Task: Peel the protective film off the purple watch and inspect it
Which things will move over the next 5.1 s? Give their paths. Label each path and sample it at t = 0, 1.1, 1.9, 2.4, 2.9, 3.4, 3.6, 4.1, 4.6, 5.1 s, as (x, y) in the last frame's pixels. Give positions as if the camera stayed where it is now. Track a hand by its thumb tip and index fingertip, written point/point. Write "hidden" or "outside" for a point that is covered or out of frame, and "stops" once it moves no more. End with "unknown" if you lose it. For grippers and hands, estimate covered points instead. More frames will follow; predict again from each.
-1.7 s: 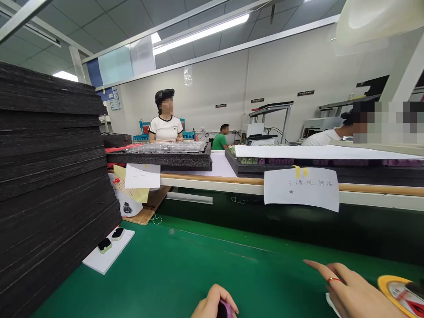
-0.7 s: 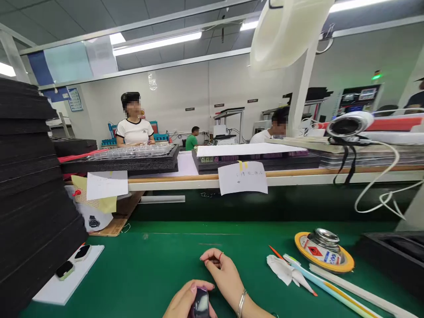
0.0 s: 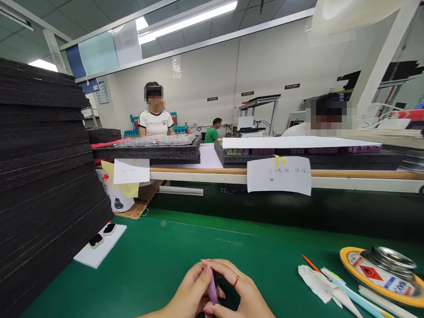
purple smartwatch: (212, 287) (233, 273) (234, 272) (236, 279) (237, 270) (230, 269) (232, 269) (233, 267) (235, 273) (226, 274)
left hand: (210, 263)/(218, 272) (235, 252)/(236, 261) (257, 299)/(237, 264) (247, 296)/(245, 264) outside/(229, 231) (246, 289)/(249, 267) (249, 301)/(250, 267) (249, 288)/(246, 260) (239, 285)/(245, 253) (225, 242)/(242, 275)
right hand: (209, 304)/(200, 261) (221, 289)/(222, 249) (226, 286)/(223, 249) (244, 269)/(229, 230) (232, 284)/(241, 229) (233, 279)/(233, 232) (233, 279)/(230, 238) (233, 277)/(227, 250) (248, 265)/(252, 265) (228, 289)/(237, 277)

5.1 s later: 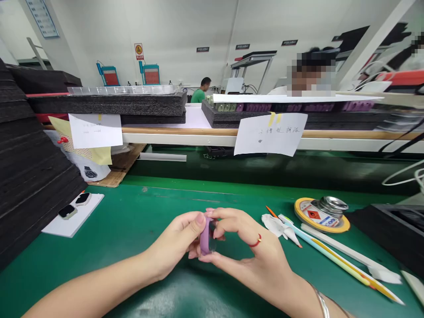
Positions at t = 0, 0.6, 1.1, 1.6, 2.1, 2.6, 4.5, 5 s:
purple smartwatch: (206, 236) (211, 235) (213, 235) (214, 235) (212, 235) (214, 236) (199, 247) (200, 266)
clear protective film: (211, 235) (242, 201) (197, 205) (196, 207) (222, 205) (214, 212) (195, 255) (196, 284)
orange pointed stick: (284, 226) (284, 226) (284, 226) (284, 226) (284, 226) (284, 226) (388, 226) (248, 311)
left hand: (208, 208)/(220, 233) (204, 208)/(235, 220) (212, 213)/(232, 225) (212, 214)/(227, 231) (209, 211)/(233, 224) (207, 211)/(225, 232) (205, 248)/(207, 242) (206, 267)/(197, 258)
right hand: (206, 248)/(217, 238) (258, 202)/(259, 208) (199, 255)/(201, 209) (195, 263)/(203, 211) (271, 239)/(250, 210) (251, 259)/(229, 240) (389, 219)/(339, 214) (233, 287)/(228, 288)

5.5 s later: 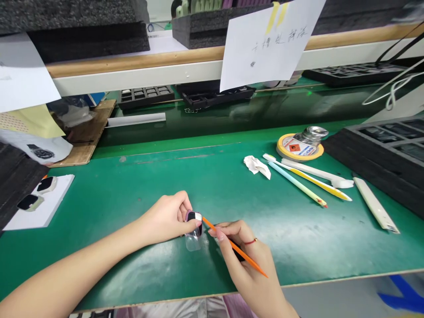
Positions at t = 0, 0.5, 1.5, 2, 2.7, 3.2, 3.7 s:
purple smartwatch: (193, 223) (194, 223) (186, 195) (199, 201) (198, 204) (197, 205) (190, 207)
clear protective film: (193, 240) (193, 239) (191, 200) (201, 197) (216, 189) hidden hidden
orange pointed stick: (234, 246) (229, 242) (264, 184) stops
left hand: (200, 223)/(189, 215) (200, 222)/(189, 215) (201, 193)/(195, 197) (194, 190)/(207, 198) (190, 189)/(212, 193) (192, 196)/(207, 197) (178, 181)/(188, 201)
right hand: (222, 232)/(219, 236) (219, 232)/(216, 238) (196, 193)/(192, 180) (205, 187)/(200, 189) (218, 178)/(218, 165) (204, 200)/(206, 182) (194, 220)/(189, 187)

